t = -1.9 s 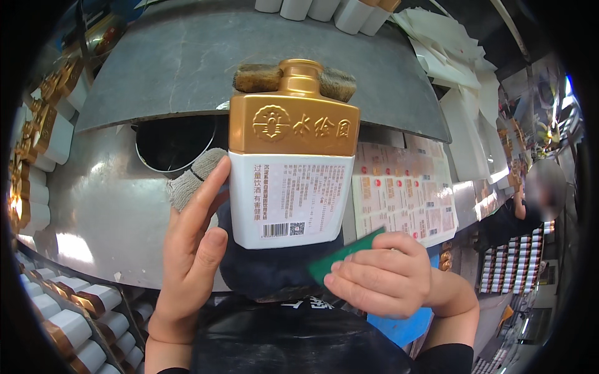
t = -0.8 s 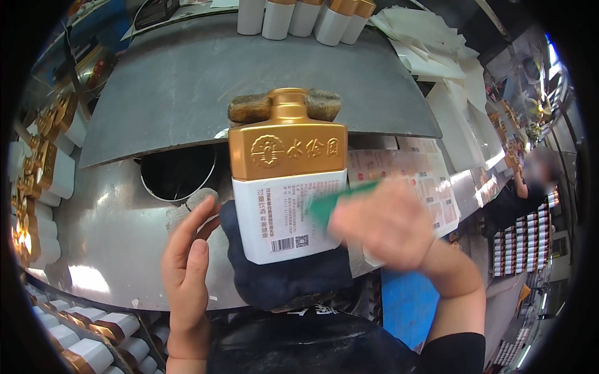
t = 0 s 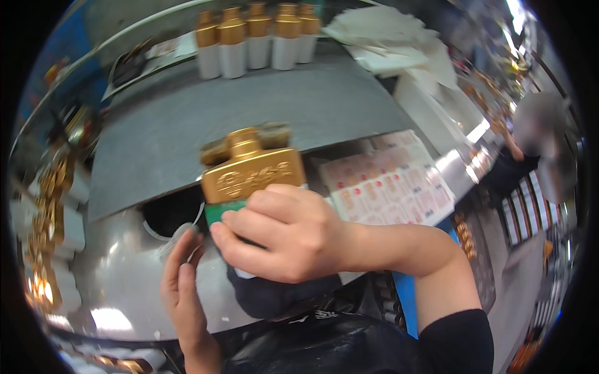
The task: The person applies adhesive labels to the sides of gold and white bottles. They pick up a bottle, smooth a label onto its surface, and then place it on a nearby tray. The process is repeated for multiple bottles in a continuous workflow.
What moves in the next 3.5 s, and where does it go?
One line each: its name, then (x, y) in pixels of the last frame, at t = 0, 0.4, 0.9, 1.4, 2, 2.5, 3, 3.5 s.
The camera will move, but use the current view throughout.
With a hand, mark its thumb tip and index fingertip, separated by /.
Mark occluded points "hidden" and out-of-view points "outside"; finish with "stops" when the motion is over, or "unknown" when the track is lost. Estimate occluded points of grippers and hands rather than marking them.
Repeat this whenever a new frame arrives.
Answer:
gold and white bottle: (255, 190) (257, 204) (274, 215) (236, 204) (222, 227) (240, 214) (264, 195) (266, 199)
green squeegee: (223, 213) (342, 224) (360, 252) (407, 228) (388, 174) (395, 189) (353, 280) (335, 273)
clear label with red logo: hidden hidden hidden hidden hidden (380, 166) (282, 230) (281, 226)
left hand: (189, 263)/(185, 232) (262, 271)/(166, 217) (281, 274)/(220, 216) (261, 264)/(200, 207) (154, 256)/(145, 231) (259, 276)/(186, 217) (262, 261)/(207, 202) (264, 244)/(203, 191)
right hand: (253, 267)/(235, 256) (334, 204)/(322, 172) (314, 210)/(298, 187) (391, 192)/(384, 193) (365, 167)/(361, 153) (385, 162)/(385, 159) (317, 234)/(304, 216) (305, 228)/(311, 211)

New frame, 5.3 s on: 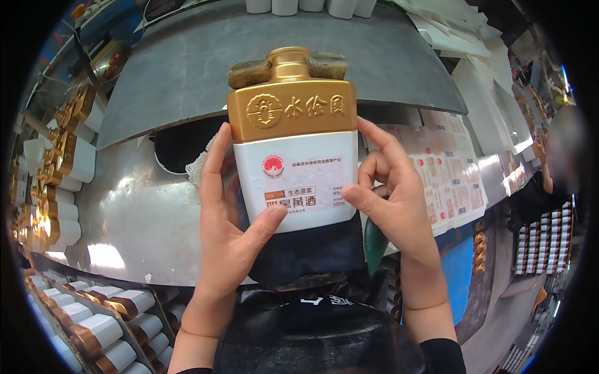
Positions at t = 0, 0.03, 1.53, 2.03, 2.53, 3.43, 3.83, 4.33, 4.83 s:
green squeegee: (374, 245) (373, 246) (385, 245) (359, 251) (366, 251) (371, 241) (361, 239) (375, 235) (373, 238)
left hand: (277, 200)/(227, 132) (285, 202)/(229, 130) (220, 194)/(206, 152) (288, 201)/(230, 134) (284, 208)/(228, 135) (260, 184)/(214, 127) (284, 173)/(226, 108) (279, 175)/(231, 108) (267, 203)/(296, 175)
right hand: (339, 188)/(359, 126) (334, 192)/(358, 125) (371, 184)/(375, 144) (330, 202)/(356, 137) (331, 200)/(356, 136) (345, 192)/(361, 139) (331, 187)/(352, 134) (358, 169)/(355, 137) (372, 232)/(379, 222)

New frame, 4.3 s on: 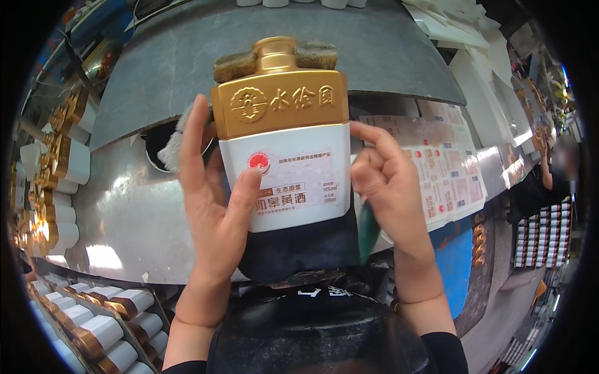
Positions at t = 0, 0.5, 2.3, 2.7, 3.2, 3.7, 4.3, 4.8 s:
green squeegee: (368, 232) (366, 234) (346, 236) (379, 219) (300, 178) (283, 128) (347, 156) (210, 184)
left hand: (265, 172)/(212, 106) (254, 202)/(282, 171) (269, 202)/(309, 173) (242, 201)/(221, 143) (274, 214)/(216, 136) (216, 207)/(200, 153) (200, 194)/(192, 153) (171, 193)/(168, 158)
right hand: (347, 163)/(345, 129) (365, 228)/(373, 217) (343, 225)/(356, 222) (377, 214)/(381, 184) (321, 187)/(308, 151) (310, 167)/(288, 155) (370, 193)/(366, 188) (263, 255)/(234, 228)

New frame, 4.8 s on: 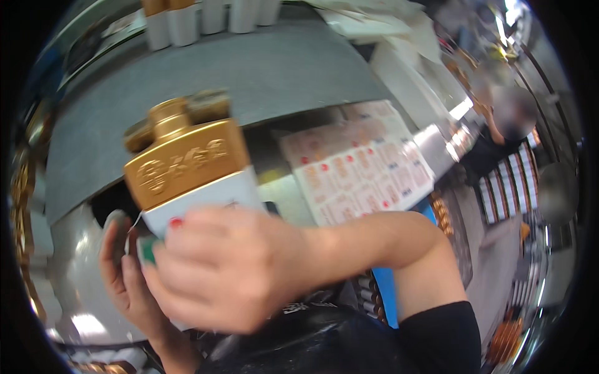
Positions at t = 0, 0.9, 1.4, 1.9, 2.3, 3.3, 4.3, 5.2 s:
gold and white bottle: (195, 187) (195, 187) (195, 187) (185, 198) (196, 199) stops
green squeegee: (147, 251) (345, 152) (362, 174) (324, 167) (303, 157) (269, 121) (291, 111) (378, 173)
clear label with red logo: (201, 211) (201, 211) (201, 211) (203, 238) (213, 239) stops
small gold neck label: hidden hidden (336, 138) (169, 137) (185, 136) (184, 135) (171, 126) (173, 130)
left hand: (124, 257)/(113, 225) (100, 234)/(91, 203) (113, 214)/(112, 184) (130, 130)/(146, 125) (175, 139)/(169, 120) (175, 146)/(169, 128) (125, 128)/(140, 95) (153, 178)/(157, 137)
right hand: (209, 301)/(175, 286) (319, 135)/(313, 124) (333, 136)/(335, 138) (215, 103)/(192, 135) (222, 103)/(219, 107) (198, 126)/(194, 108) (214, 81)/(217, 71) (336, 122)/(331, 124)

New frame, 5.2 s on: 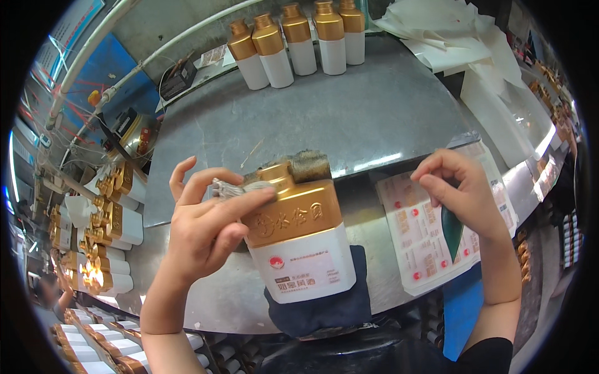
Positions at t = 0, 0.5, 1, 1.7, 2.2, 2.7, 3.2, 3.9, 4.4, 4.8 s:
gold and white bottle: (298, 236) (299, 243) (272, 310) (515, 263) (512, 253) (517, 243) (517, 243) (517, 243) hidden hidden
gold and white bottle: (330, 39) (330, 39) (330, 39) (330, 39) (330, 39) (316, 51) (386, 195) (278, 227) (264, 232) (248, 245)
green squeegee: (451, 231) (362, 185) (372, 329) (513, 275) (504, 262) (512, 273) (468, 288) (435, 290) (497, 232) (498, 183)
clear label with red logo: (303, 269) (299, 271) (464, 272) (510, 262) hidden hidden hidden hidden hidden hidden
clear label with text and barcode: hidden hidden hidden hidden hidden hidden hidden hidden (490, 184) (483, 157)
left hand: (261, 227)/(264, 186) (308, 228)/(297, 182) (141, 265)/(181, 201) (173, 149)/(179, 137) (184, 58)/(185, 48) (346, 8)/(334, 8) (389, 113)/(370, 113) (247, 211)/(212, 167) (237, 245)/(235, 223) (195, 249)/(208, 237)
right hand: (420, 180)/(416, 180) (295, 146)/(296, 144) (300, 319)/(314, 294) (526, 255)/(525, 259) (514, 249)/(517, 252) (528, 254)/(525, 254) (438, 273)/(475, 210) (429, 246)/(427, 233) (492, 203)/(485, 190) (483, 170)/(490, 158)

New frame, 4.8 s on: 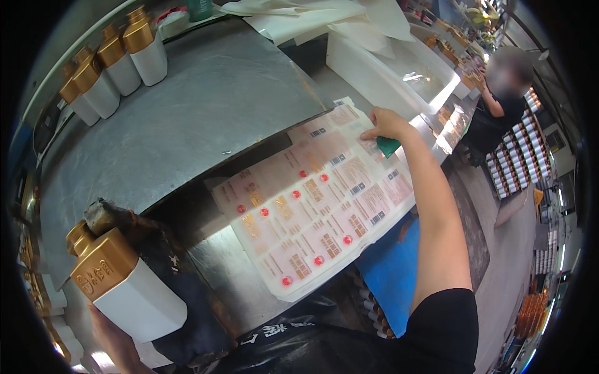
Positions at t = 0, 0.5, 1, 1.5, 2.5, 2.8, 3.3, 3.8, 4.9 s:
gold and white bottle: (126, 283) (137, 274) (123, 275) (125, 275) (128, 272) stops
green squeegee: (387, 146) (395, 134) (312, 292) (195, 323) (205, 322) (200, 320) (203, 322) (209, 327) (200, 316)
clear label with text and barcode: (363, 122) (374, 126) (274, 249) (141, 301) stops
left hand: (85, 302)/(95, 285) (96, 305)/(95, 286) (159, 344)/(166, 340) (147, 317)/(92, 273) (116, 296)/(78, 258) (120, 294)/(75, 258) (127, 300)/(78, 257) (136, 317)/(86, 268) (110, 298)/(81, 260)
right hand: (365, 136)/(373, 121) (380, 124)/(386, 121) (283, 232)/(286, 228) (156, 278)/(166, 269) (145, 291)/(152, 220) (144, 291)/(147, 222) (153, 297)/(144, 223) (161, 302)/(144, 225) (145, 284)/(154, 224)

